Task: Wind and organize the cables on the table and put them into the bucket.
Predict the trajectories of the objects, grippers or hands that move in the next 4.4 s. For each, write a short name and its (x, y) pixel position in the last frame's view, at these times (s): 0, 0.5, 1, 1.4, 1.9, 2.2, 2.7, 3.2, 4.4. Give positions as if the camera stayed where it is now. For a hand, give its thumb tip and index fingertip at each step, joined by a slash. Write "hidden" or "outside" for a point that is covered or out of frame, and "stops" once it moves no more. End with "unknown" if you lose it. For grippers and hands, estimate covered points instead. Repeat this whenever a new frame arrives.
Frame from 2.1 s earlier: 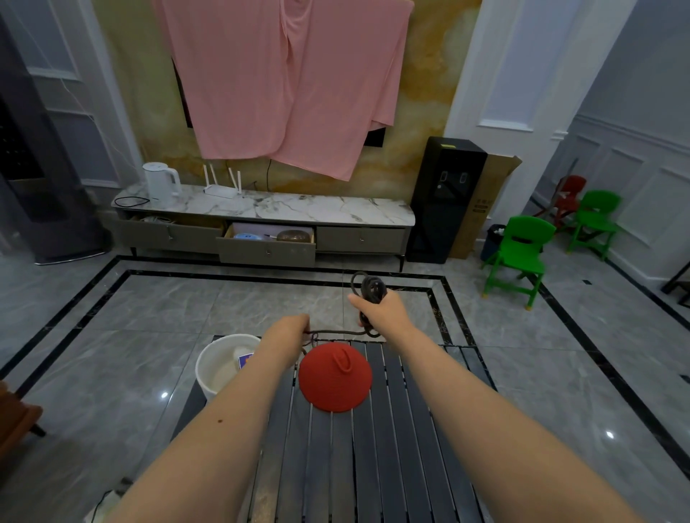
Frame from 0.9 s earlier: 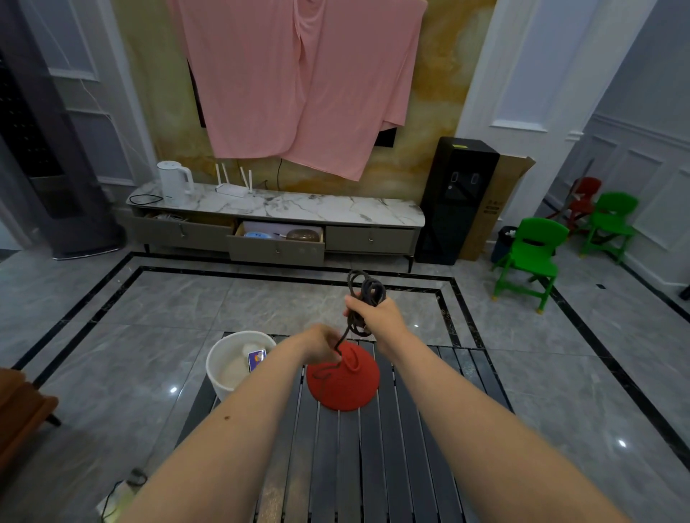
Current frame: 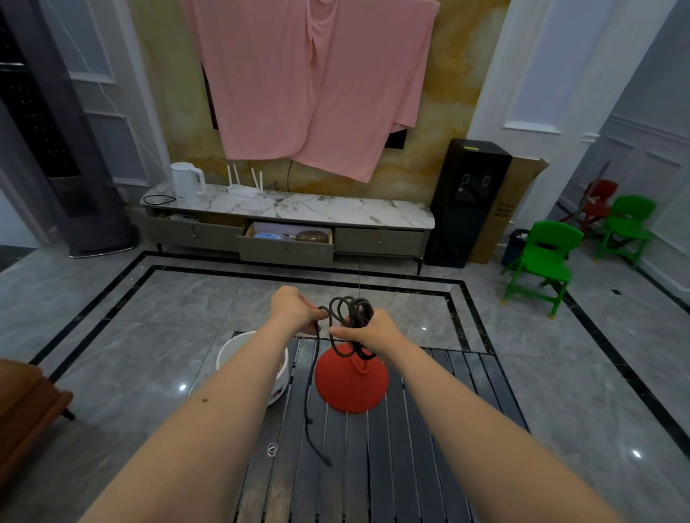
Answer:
thick black cable: (351, 320) (345, 324) (359, 310) (367, 305) (353, 319) (365, 314) (358, 323) (349, 328) (348, 349)
left hand: (327, 314)/(316, 313) (320, 303)/(321, 300) (307, 363)/(314, 354) (323, 355)/(319, 353) (306, 323)/(308, 319) (307, 334)/(302, 348) (304, 319)/(303, 319) (319, 317)/(321, 317) (318, 338)/(317, 334)
right hand: (328, 330)/(343, 326) (321, 343)/(334, 335) (340, 316)/(346, 318) (346, 311)/(344, 313) (329, 319)/(337, 328) (342, 310)/(347, 319) (337, 323)/(346, 334) (322, 344)/(332, 340) (333, 365)/(340, 360)

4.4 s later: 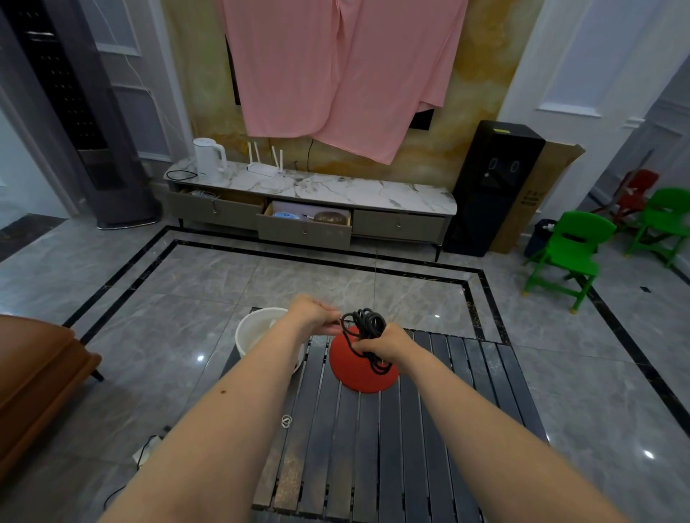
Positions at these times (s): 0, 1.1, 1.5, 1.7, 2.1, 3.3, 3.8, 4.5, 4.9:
thick black cable: (368, 331) (321, 390) (313, 399) (315, 400) (318, 399) (277, 325) (264, 311) (260, 281) (264, 281)
white rubber band: (287, 422) hidden hidden hidden (288, 422) (250, 345) (208, 329) (204, 274) (215, 278)
left hand: (339, 318)/(338, 314) (292, 413)/(293, 413) (292, 424)/(289, 421) (284, 423)/(289, 423) (283, 415)/(285, 415) (246, 338)/(251, 342) (202, 300)/(203, 317) (217, 273)/(220, 257) (244, 286)/(244, 258)
right hand: (352, 345)/(360, 342) (319, 408)/(316, 405) (306, 413)/(309, 412) (308, 414)/(312, 410) (310, 413)/(314, 411) (266, 345)/(270, 343) (249, 334)/(255, 327) (239, 306)/(248, 297) (251, 316)/(252, 303)

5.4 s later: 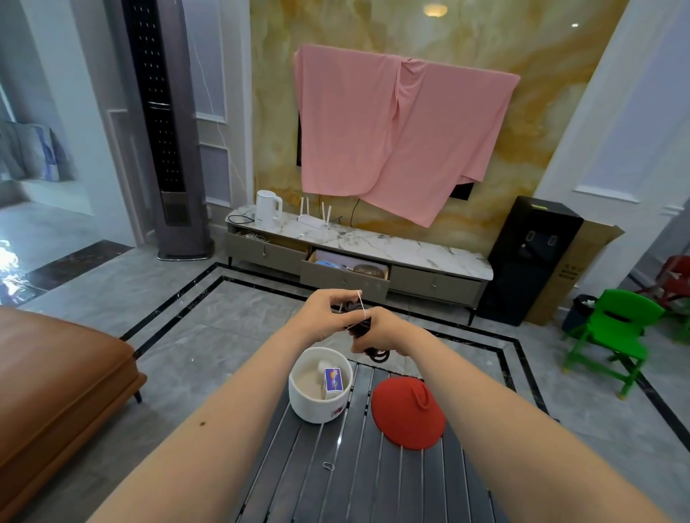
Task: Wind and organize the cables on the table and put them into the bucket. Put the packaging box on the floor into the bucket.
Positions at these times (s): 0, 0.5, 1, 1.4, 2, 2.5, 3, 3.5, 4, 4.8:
thick black cable: (361, 325) (358, 315) (357, 315) (350, 325) (335, 357) (318, 379) (303, 387) stops
white rubber band: (361, 305) (356, 305) (355, 314) (351, 323) (334, 349) (318, 362) hidden hidden hidden hidden
left hand: (365, 312)/(362, 290) (360, 302)/(358, 299) (363, 301)/(350, 297) (356, 305)/(345, 306) (328, 337)/(327, 340) (312, 353)/(305, 351) (282, 378)/(287, 375) (160, 471)/(165, 467) (127, 463)/(132, 456) (161, 485)/(164, 477)
right hand: (354, 350)/(350, 338) (360, 344)/(364, 331) (357, 333)/(358, 325) (349, 347)/(358, 332) (334, 354)/(342, 354) (322, 366)/(329, 373) (300, 382)/(294, 383) (197, 452)/(197, 447) (166, 447)/(166, 444) (182, 487)/(184, 482)

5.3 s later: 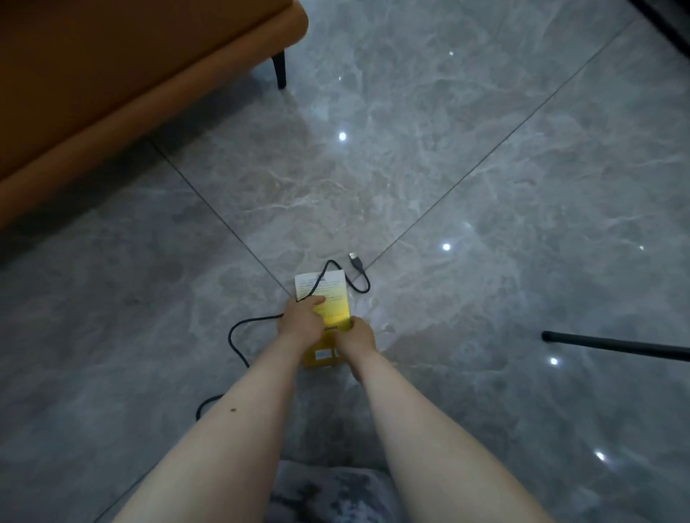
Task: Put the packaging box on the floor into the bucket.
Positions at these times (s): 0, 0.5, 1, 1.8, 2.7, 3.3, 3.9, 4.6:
yellow packaging box: (326, 313) (331, 304) (459, 287) hidden hidden hidden hidden hidden
thin kinked black USB cable: (237, 327) (229, 338) hidden hidden hidden hidden hidden hidden
left hand: (316, 318)/(322, 300) (301, 302)/(294, 282) (336, 292)/(340, 309) unknown
right hand: (334, 334)/(334, 329) (362, 325)/(356, 294) (570, 348)/(532, 259) unknown

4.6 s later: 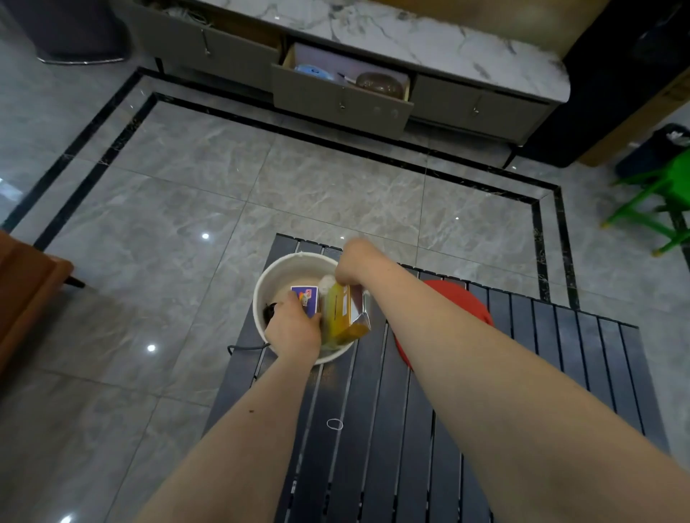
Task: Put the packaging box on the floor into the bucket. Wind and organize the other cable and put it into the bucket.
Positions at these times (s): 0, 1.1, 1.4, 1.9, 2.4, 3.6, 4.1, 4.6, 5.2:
yellow packaging box: (345, 313) (332, 331) (329, 331) (326, 369) stops
thin kinked black USB cable: (237, 348) (239, 346) (238, 357) (260, 334) (50, 337) hidden hidden hidden hidden
small purple box: (305, 300) (310, 313) stops
left hand: (316, 310)/(299, 303) (298, 322)/(293, 291) (274, 329)/(265, 298) (226, 339)/(238, 325) outside unknown
right hand: (348, 275)/(348, 275) (332, 279)/(343, 275) (325, 296)/(343, 279) (297, 346)/(314, 309) (92, 283)/(78, 340) unknown

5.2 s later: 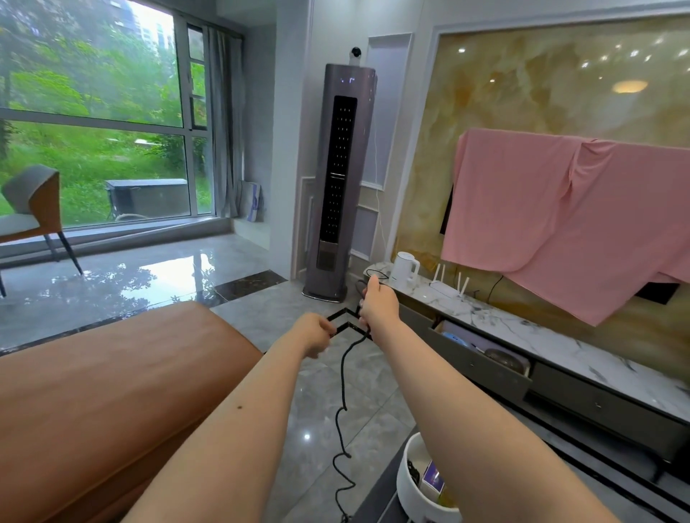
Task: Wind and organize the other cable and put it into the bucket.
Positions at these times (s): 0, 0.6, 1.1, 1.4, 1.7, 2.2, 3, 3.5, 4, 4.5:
thin kinked black USB cable: (344, 372) (314, 357) (350, 355) (374, 358) (382, 360) (377, 355) (361, 328) (382, 349) (378, 351) (370, 348)
left hand: (324, 341)/(336, 335) (335, 336)/(320, 337) (340, 305)/(339, 308) (360, 299)/(360, 298) (371, 299)/(371, 298) (365, 366)/(373, 365) (367, 315)/(362, 318) (367, 304)/(361, 307) (369, 298)/(371, 304) (362, 373)/(353, 369)
right hand: (374, 276)/(361, 295) (382, 290)/(372, 309) (364, 294)/(369, 315) (377, 287)/(371, 309) (388, 290)/(381, 306) (395, 276)/(386, 289) (390, 296)/(391, 311) (389, 301)/(380, 321) (390, 304)/(380, 320) (392, 295)/(379, 311)

